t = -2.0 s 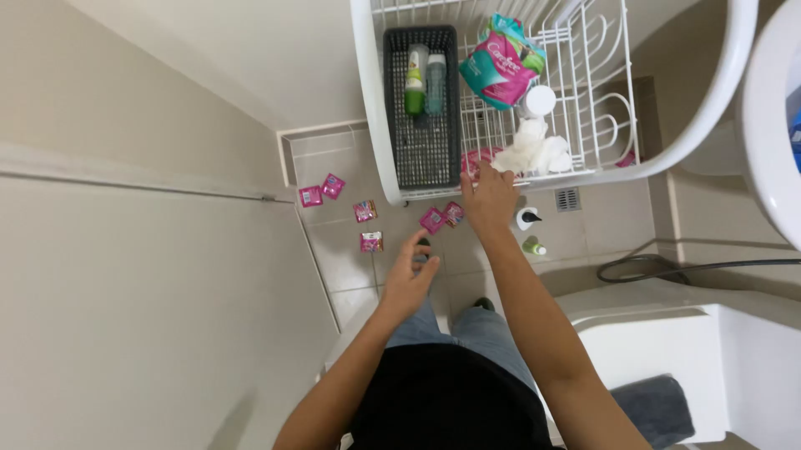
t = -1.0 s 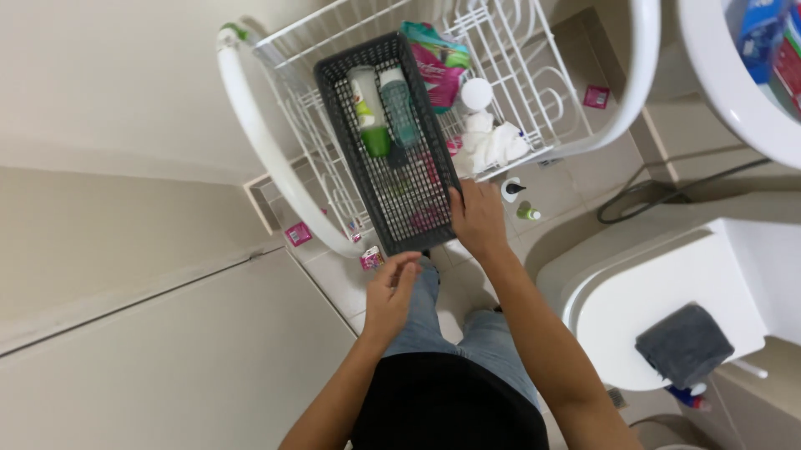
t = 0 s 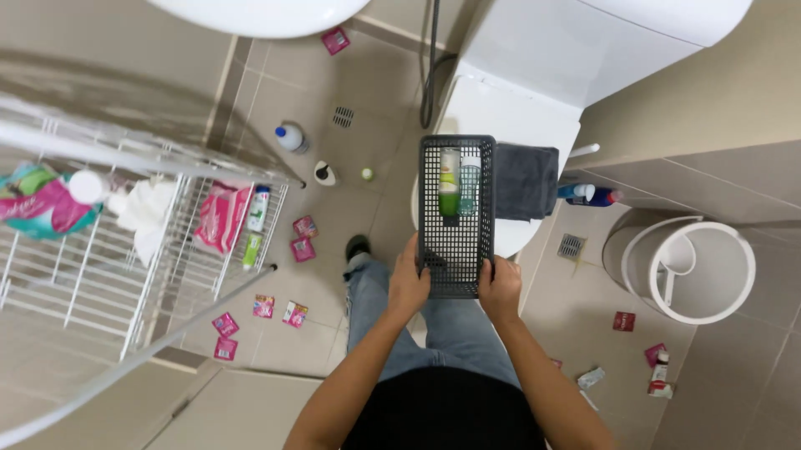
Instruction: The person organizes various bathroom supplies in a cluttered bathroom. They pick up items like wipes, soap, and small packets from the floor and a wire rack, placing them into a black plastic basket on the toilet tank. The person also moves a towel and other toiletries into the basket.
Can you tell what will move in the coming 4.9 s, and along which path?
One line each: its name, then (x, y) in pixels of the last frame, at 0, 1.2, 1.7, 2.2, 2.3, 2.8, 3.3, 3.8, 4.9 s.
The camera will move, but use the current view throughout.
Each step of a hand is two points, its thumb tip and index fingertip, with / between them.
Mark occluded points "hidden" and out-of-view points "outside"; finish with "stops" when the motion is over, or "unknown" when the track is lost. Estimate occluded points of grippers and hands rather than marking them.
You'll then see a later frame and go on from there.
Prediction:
black plastic basket: (456, 216) (461, 164) (454, 160) stops
teal and pink Carefree pack: (45, 202) (45, 202) (45, 202) (45, 202) (45, 202) (45, 202) (36, 187) (51, 183) (132, 260)
crumpled white tissue: (145, 212) (145, 212) (145, 212) (145, 212) (145, 212) (145, 212) (151, 203) (53, 183) (190, 242)
white bottle with green cap: (449, 183) (463, 140) (452, 137) stops
clear teal bottle with white cap: (471, 184) (477, 148) (469, 148) stops
left hand: (425, 270)/(414, 234) (425, 194)/(423, 166) (369, 220)/(353, 199) (205, 300)/(180, 289) (155, 313)/(129, 305) (59, 252)/(37, 246) (60, 207)/(14, 224) (72, 191)/(30, 212) (160, 279)/(133, 278)
right hand: (486, 260)/(485, 264) (469, 205)/(476, 205) (452, 216)/(454, 205) (288, 253)/(280, 241) (238, 270)/(227, 260) (128, 234)/(117, 179) (156, 201)/(146, 189) (66, 192)/(48, 167) (178, 264)/(175, 215)

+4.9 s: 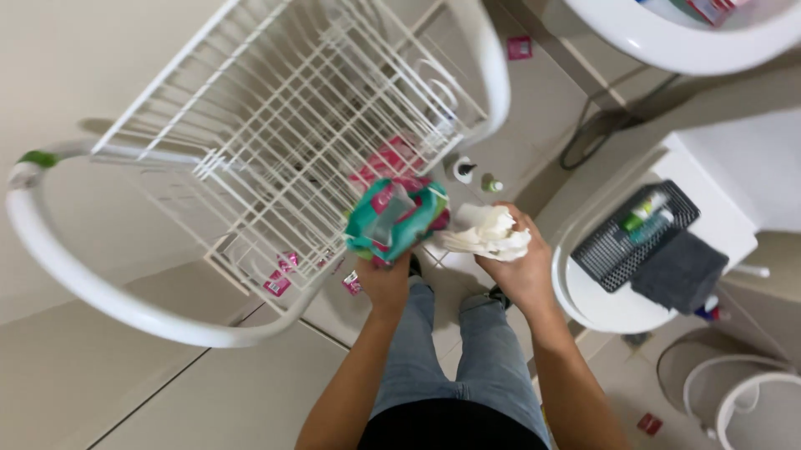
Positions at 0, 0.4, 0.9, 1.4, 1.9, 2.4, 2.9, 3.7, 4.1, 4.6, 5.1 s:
teal and pink Carefree pack: (396, 217) (565, 268) (617, 253) (610, 243) stops
crumpled white tissue: (487, 234) (618, 304) (647, 303) (641, 293) (656, 305) (646, 295) (638, 326) (631, 336) (702, 373) (673, 378) (636, 409)
left hand: (411, 246)/(387, 235) (570, 285)/(537, 259) (620, 261)/(596, 245) (605, 256)/(591, 240) (632, 276)/(641, 252) (627, 297)/(638, 286) (617, 300)/(628, 291) (619, 334)/(617, 317) (725, 359)/(707, 344) (690, 369)/(676, 378) (669, 437)/(648, 416)
right hand: (470, 251)/(495, 204) (606, 319)/(641, 296) (638, 309)/(662, 303) (630, 299)/(650, 290) (651, 321)/(675, 321) (637, 301)/(672, 301) (639, 335)/(642, 337) (641, 339)/(641, 337) (724, 376)/(696, 360) (714, 381)/(676, 374) (638, 385)/(638, 408)

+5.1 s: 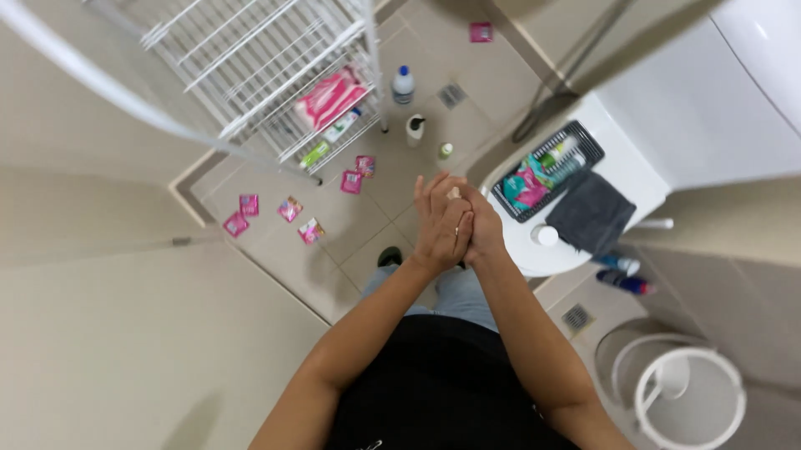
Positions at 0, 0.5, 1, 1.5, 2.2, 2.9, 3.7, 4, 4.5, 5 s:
crumpled white tissue: (454, 196) (427, 209) (365, 301) (311, 382) (320, 359) (337, 338) (297, 322) (299, 291) (298, 277) (249, 327)
door with silver knob: (144, 350) (144, 350) (144, 350) (187, 421) (205, 380) (194, 260) (158, 238) stops
left hand: (474, 214)/(469, 211) (388, 255)/(388, 227) (298, 413)/(313, 396) outside outside (320, 438)/(314, 441) outside/(257, 431) (239, 428)/(253, 412) (267, 393)/(272, 384) (244, 407)/(254, 401)
right hand: (460, 179)/(454, 193) (394, 241)/(405, 238) (301, 394)/(275, 378) outside (220, 447)/outside (306, 353)/(276, 314) (271, 415)/(252, 411) (257, 363)/(249, 349) (252, 337)/(251, 323) (205, 390)/(189, 367)

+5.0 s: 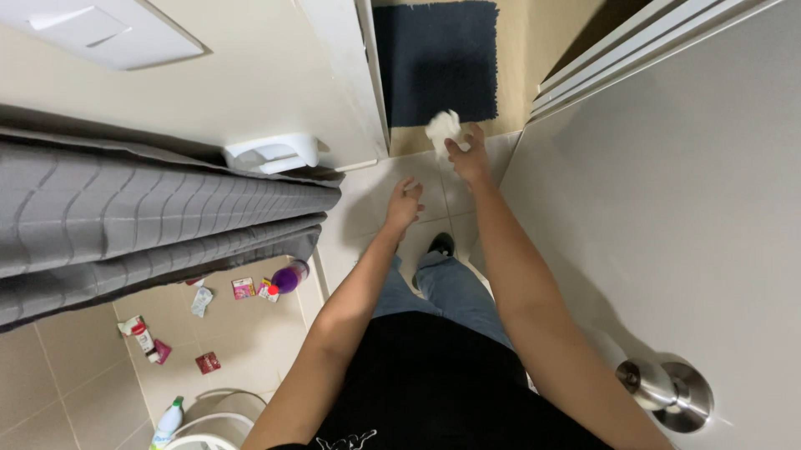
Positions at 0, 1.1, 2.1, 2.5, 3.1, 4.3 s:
crumpled white tissue: (444, 131) (416, 132) stops
small white tissue scrap: hidden (412, 186) (412, 186) (412, 186) hidden (445, 229)
left hand: (420, 186)/(412, 181) (448, 231)/(446, 220) (428, 249)/(428, 238) (395, 196)/(394, 188) (403, 170)/(400, 164) (454, 230)/(455, 222)
right hand: (448, 140)/(473, 126) (481, 250)/(480, 238) (459, 284)/(458, 281) (414, 207)/(419, 205) (408, 207)/(409, 204) (460, 266)/(460, 261)

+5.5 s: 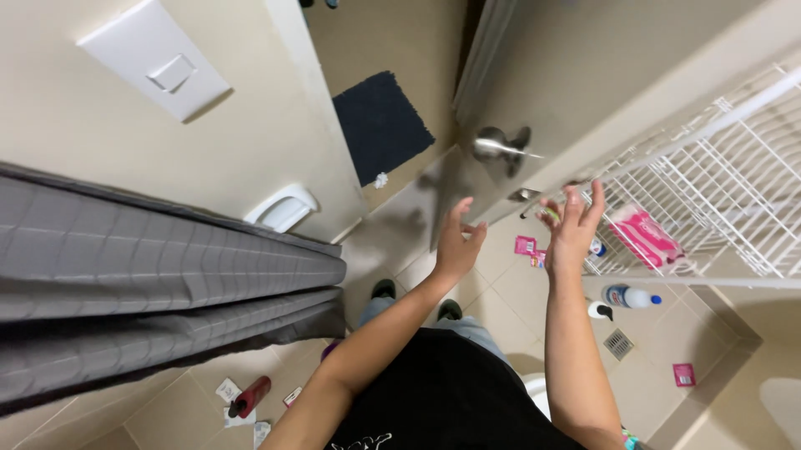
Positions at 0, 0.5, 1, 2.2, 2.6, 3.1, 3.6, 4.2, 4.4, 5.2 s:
pink paper towel pack: (646, 236) (646, 236) (646, 236) (646, 236) (646, 236) (646, 236) (646, 236) (656, 233) (656, 233) (652, 261)
door with silver knob: (588, 106) (467, 84) (430, 70) (382, 85) stops
left hand: (484, 227)/(470, 200) (430, 191)/(411, 169) (399, 175)/(382, 160) (437, 198)/(435, 188) (525, 238)/(521, 223) (607, 272)/(606, 260) (626, 239)/(628, 235) (610, 229)/(612, 222) (597, 227)/(598, 224) (630, 249)/(641, 226)
right hand: (576, 196)/(601, 183) (451, 138)/(476, 107) (398, 105)/(422, 81) (425, 152)/(444, 125) (537, 252)/(548, 239) (619, 330)/(623, 324) (632, 298)/(636, 299) (643, 234)/(643, 236) (640, 233)/(640, 235) (654, 260)/(656, 261)

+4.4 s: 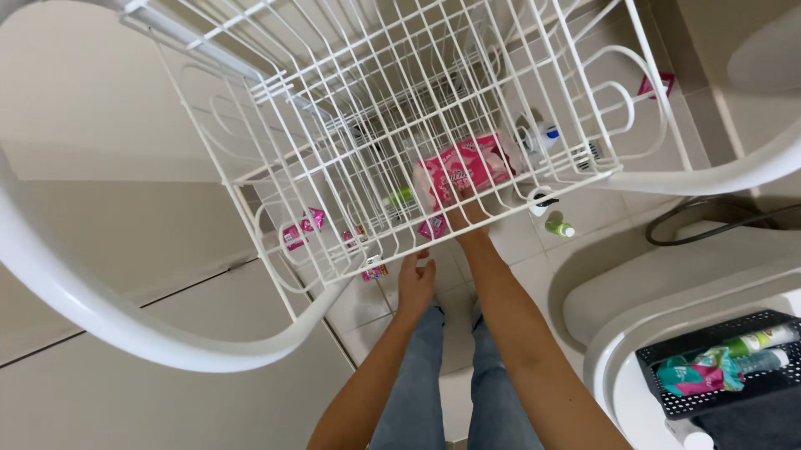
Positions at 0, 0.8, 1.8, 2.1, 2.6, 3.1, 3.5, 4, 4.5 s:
teal and pink Carefree pack: (698, 375) (698, 375) (698, 375) (698, 375) (698, 375) (704, 379) outside outside outside
pink paper towel pack: (466, 171) (496, 267) outside outside outside outside stops
left hand: (430, 263)/(427, 249) (473, 317)/(446, 264) outside outside outside (696, 386)/(689, 384) outside/(791, 425) outside (745, 371)/(744, 358)
right hand: (458, 222)/(461, 215) (503, 308)/(506, 301) outside outside outside outside outside outside outside

